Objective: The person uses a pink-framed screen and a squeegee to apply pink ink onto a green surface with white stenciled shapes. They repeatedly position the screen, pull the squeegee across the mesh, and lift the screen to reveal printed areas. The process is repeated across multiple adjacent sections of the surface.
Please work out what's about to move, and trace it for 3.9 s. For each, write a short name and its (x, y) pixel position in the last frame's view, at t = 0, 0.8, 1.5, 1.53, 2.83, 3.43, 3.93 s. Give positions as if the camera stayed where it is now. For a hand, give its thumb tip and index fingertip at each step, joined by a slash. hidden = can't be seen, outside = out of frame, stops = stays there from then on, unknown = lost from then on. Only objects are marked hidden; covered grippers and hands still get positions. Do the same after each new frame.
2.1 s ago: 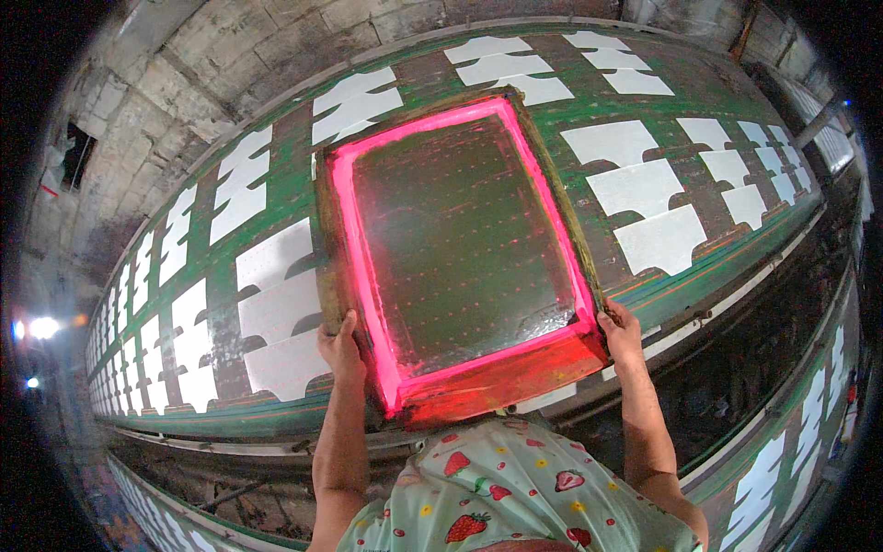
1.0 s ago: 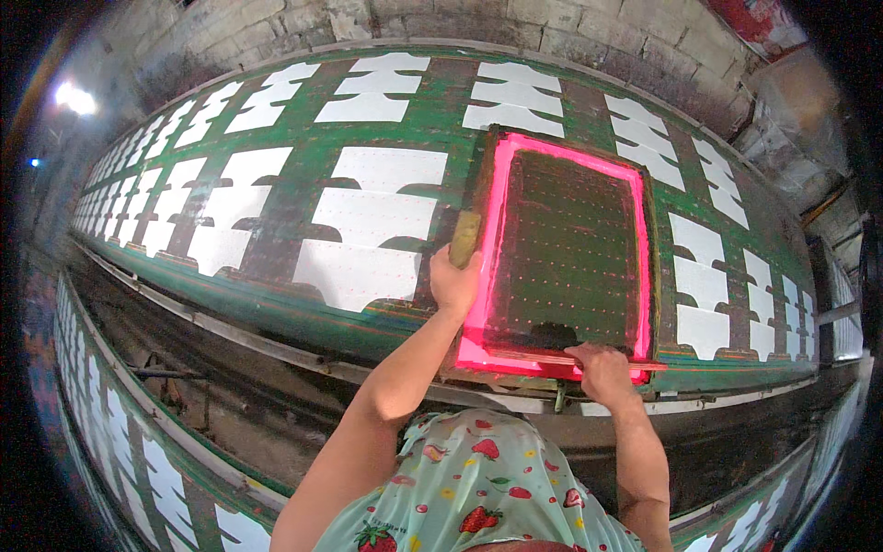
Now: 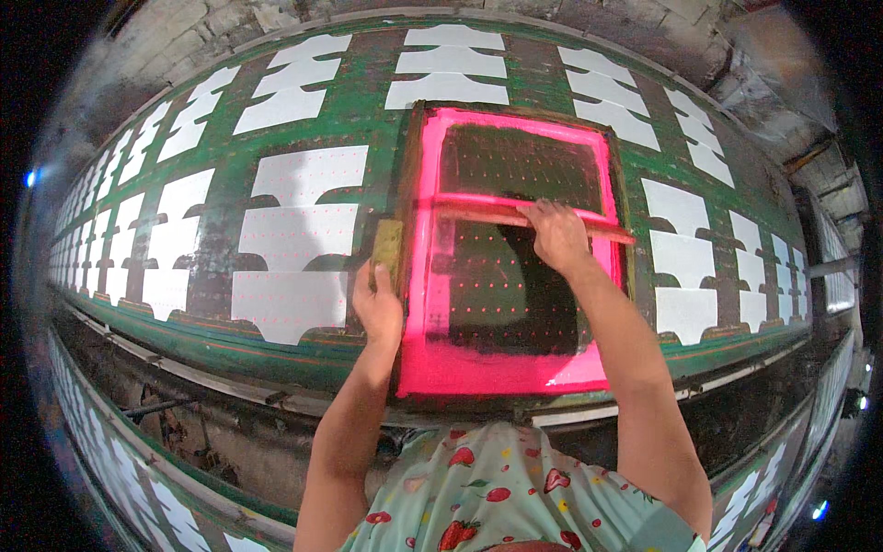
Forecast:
pink-edged printing screen: (517, 241) (506, 240) (515, 253) (514, 257) (526, 250) (531, 248) (615, 247)
red-stained wooden squeegee: (534, 221) (527, 131) (538, 303) (536, 314) (515, 389) (522, 393) (607, 375)
left hand: (379, 267)/(376, 258) (359, 279)/(362, 279) (374, 268)/(374, 263) (375, 267)/(375, 262) (386, 261)/(374, 261) (383, 267)/(373, 264) (484, 256)/(466, 245)
right hand: (540, 229)/(524, 210) (535, 134)/(519, 123) (542, 303)/(526, 291) (541, 317)/(526, 305) (613, 353)/(612, 339) (627, 351)/(626, 340) (677, 331)/(677, 320)

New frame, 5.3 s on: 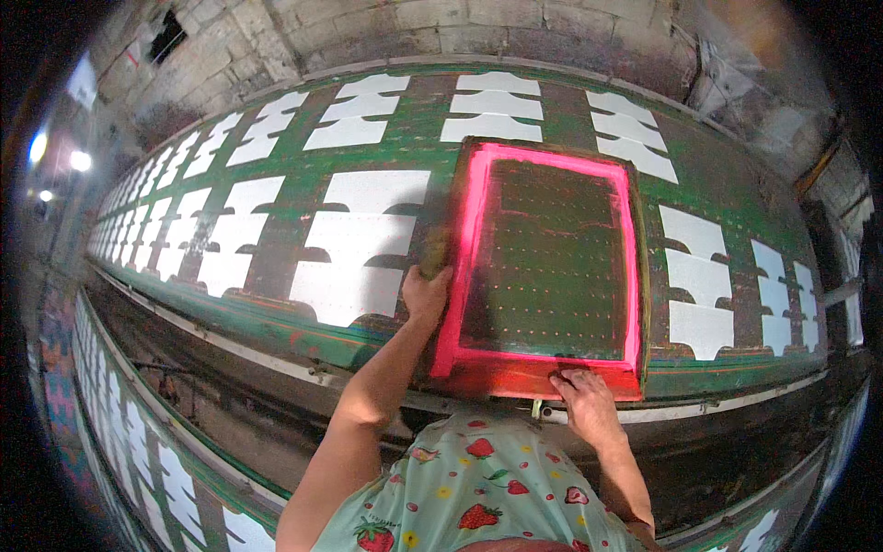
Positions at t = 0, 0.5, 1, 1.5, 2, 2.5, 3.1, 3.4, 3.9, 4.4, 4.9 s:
red-stained wooden squeegee: (548, 381) (556, 377) (554, 324) (561, 195) (560, 167) (566, 226) (550, 365) (547, 382) (537, 381) (536, 389) (543, 390)
left hand: (448, 270)/(430, 269) (441, 261)/(427, 252) (438, 265)/(426, 254) (426, 273)/(421, 265) (424, 275)/(421, 267) (426, 268)/(418, 263) (446, 262)/(430, 251) (445, 258)/(425, 249) (433, 259)/(421, 257) (433, 265)/(425, 266) (435, 267)/(426, 260)
right hand: (568, 399)/(557, 378) (567, 386)/(552, 365) (560, 333)/(549, 310) (563, 201)/(551, 185) (564, 167)/(551, 158) (566, 233)/(556, 225) (556, 372)/(544, 355) (524, 398)/(539, 369) (628, 375)/(635, 358) (635, 359)/(633, 354) (647, 351)/(642, 351)

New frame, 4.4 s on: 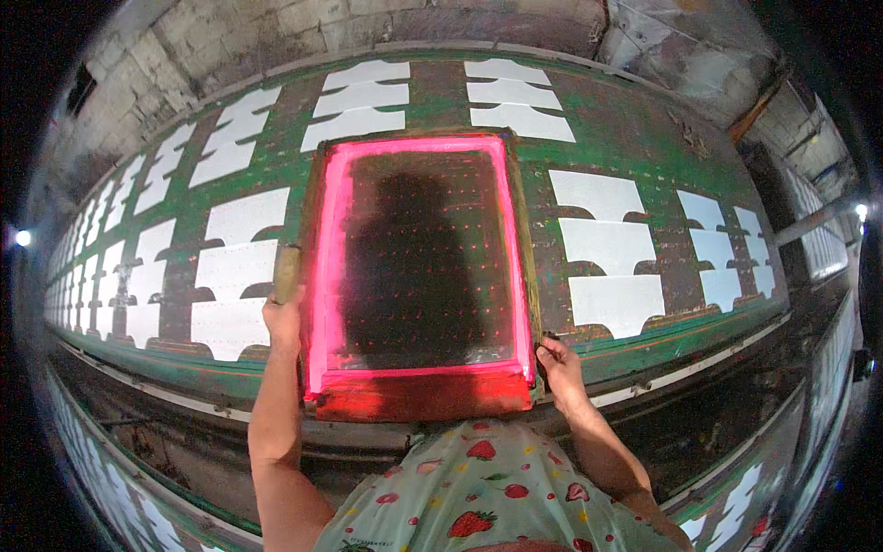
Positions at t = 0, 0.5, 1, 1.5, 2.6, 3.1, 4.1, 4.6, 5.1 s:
pink-edged printing screen: (418, 262) (425, 258) (524, 244) (602, 250) (609, 251) (610, 252) (597, 248) (596, 251) (602, 254)
red-stained wooden squeegee: (424, 397) (426, 400) (531, 375) (610, 367) (633, 350) (629, 348) (586, 158) (595, 172) (625, 284)
left hand: (300, 286)/(294, 287) (299, 288)/(293, 282) (390, 265)/(376, 260) (507, 275)/(494, 269) (530, 268)/(500, 266) (534, 266)/(502, 259) (508, 284)/(485, 281) (505, 283)/(483, 283) (508, 268)/(485, 267)
right hand: (538, 348)/(538, 341) (547, 340)/(544, 339) (619, 317)/(619, 310) (666, 319)/(667, 309) (643, 356)/(627, 340) (637, 357)/(625, 337) (592, 159)/(578, 150) (597, 176)/(588, 172) (628, 288)/(613, 282)

